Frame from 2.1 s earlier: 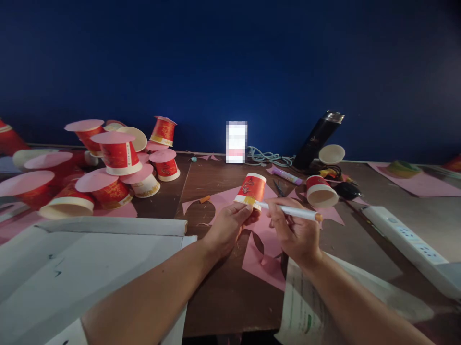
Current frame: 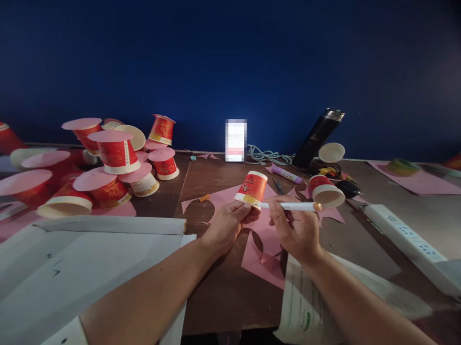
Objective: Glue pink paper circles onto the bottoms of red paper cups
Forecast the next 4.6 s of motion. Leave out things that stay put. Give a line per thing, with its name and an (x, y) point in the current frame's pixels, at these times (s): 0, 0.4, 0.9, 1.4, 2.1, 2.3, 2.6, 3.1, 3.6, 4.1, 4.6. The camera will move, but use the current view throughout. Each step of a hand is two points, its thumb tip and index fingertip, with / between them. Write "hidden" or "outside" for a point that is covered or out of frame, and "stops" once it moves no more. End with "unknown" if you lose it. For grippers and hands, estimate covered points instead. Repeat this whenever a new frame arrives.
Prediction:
white marker with orange end: (290, 206) (290, 205) (293, 204) (292, 204) (288, 209) (291, 206) (300, 205) (293, 206) stops

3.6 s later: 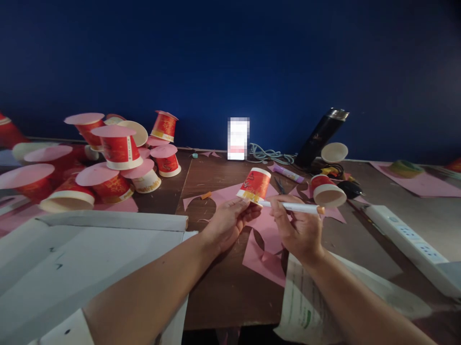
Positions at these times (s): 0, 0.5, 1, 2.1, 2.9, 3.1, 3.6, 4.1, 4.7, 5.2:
left hand: (250, 199)/(255, 200) (249, 199)/(255, 199) (248, 199)/(255, 199) (249, 197)/(254, 198) (255, 198)/(259, 200) (256, 198)/(259, 202) (254, 199)/(258, 202) (257, 200)/(259, 205) (259, 204)/(260, 210) (259, 205)/(260, 212)

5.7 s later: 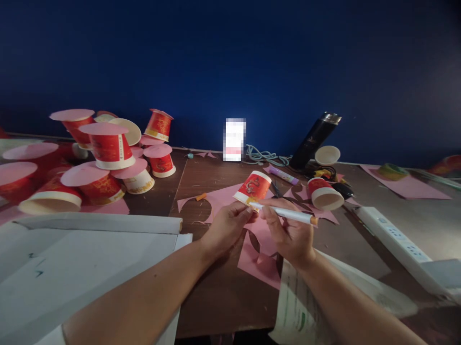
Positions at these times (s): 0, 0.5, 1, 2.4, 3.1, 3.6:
red paper cup: (254, 190) (254, 189) (251, 187) (247, 181) (240, 174) (244, 173)
white marker with orange end: (283, 212) (292, 211) (288, 210) (292, 206) (276, 204) (271, 208)
left hand: (257, 208)/(257, 216) (256, 207)/(257, 214) (254, 202)/(256, 209) (245, 197)/(248, 197) (238, 190)/(237, 190) (242, 190)/(244, 190)
right hand: (266, 209)/(260, 205) (274, 207)/(268, 200) (270, 206)/(264, 203) (279, 202)/(278, 189) (270, 207)/(264, 189) (264, 212)/(258, 193)

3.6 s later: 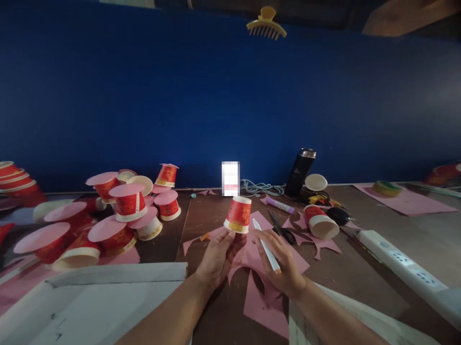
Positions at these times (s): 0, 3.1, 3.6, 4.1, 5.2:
red paper cup: (238, 215) hidden (246, 230) (241, 221) (228, 205)
white marker with orange end: (266, 245) hidden (272, 231) (264, 225) (261, 227)

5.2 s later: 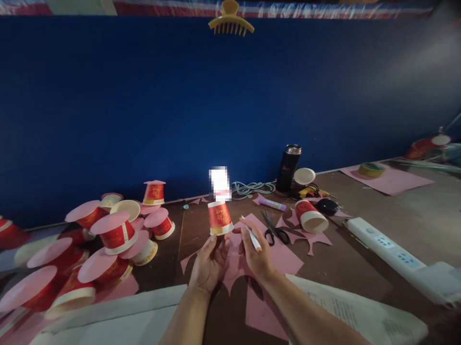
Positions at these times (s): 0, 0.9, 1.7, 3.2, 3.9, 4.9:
white marker with orange end: (253, 238) (249, 236) (244, 251) (243, 247) (247, 243) (246, 244)
left hand: (217, 238)/(217, 234) (229, 241)/(229, 237) (223, 236)/(227, 240) (225, 236)/(230, 239) (222, 235)/(227, 238) (220, 236)/(223, 237)
right hand: (244, 230)/(241, 219) (236, 234)/(238, 229) (236, 248)/(231, 240) (234, 246)/(230, 239) (238, 242)/(234, 239) (237, 243)/(233, 237)

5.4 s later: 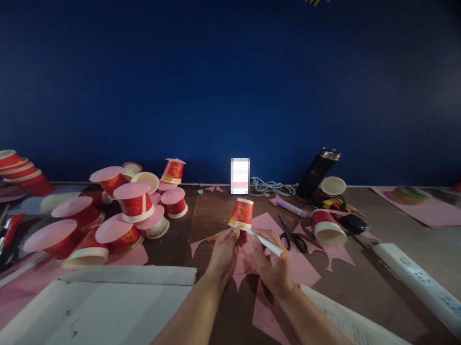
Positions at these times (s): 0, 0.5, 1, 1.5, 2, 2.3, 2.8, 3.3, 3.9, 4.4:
red paper cup: (242, 214) (239, 214) (240, 214) (240, 215) (239, 211) (250, 215) (244, 222) (248, 227) (253, 233) (243, 238)
white marker with orange end: (266, 242) (268, 241) (267, 241) (267, 242) (274, 239) (278, 236) (271, 236) (281, 229) (280, 228) (272, 232)
left hand: (240, 228)/(242, 230) (234, 228)/(234, 228) (235, 228)/(236, 228) (235, 227)/(237, 226) (234, 226)/(234, 226) (245, 233)/(248, 231) (238, 232)/(245, 229) unknown
right hand: (254, 239)/(251, 232) (258, 239)/(254, 233) (257, 238)/(253, 232) (257, 239)/(253, 233) (263, 230)/(260, 225) (264, 225)/(264, 225) (255, 232)/(255, 233) (275, 222)/(274, 218) (270, 224)/(274, 217) (262, 229)/(266, 217)

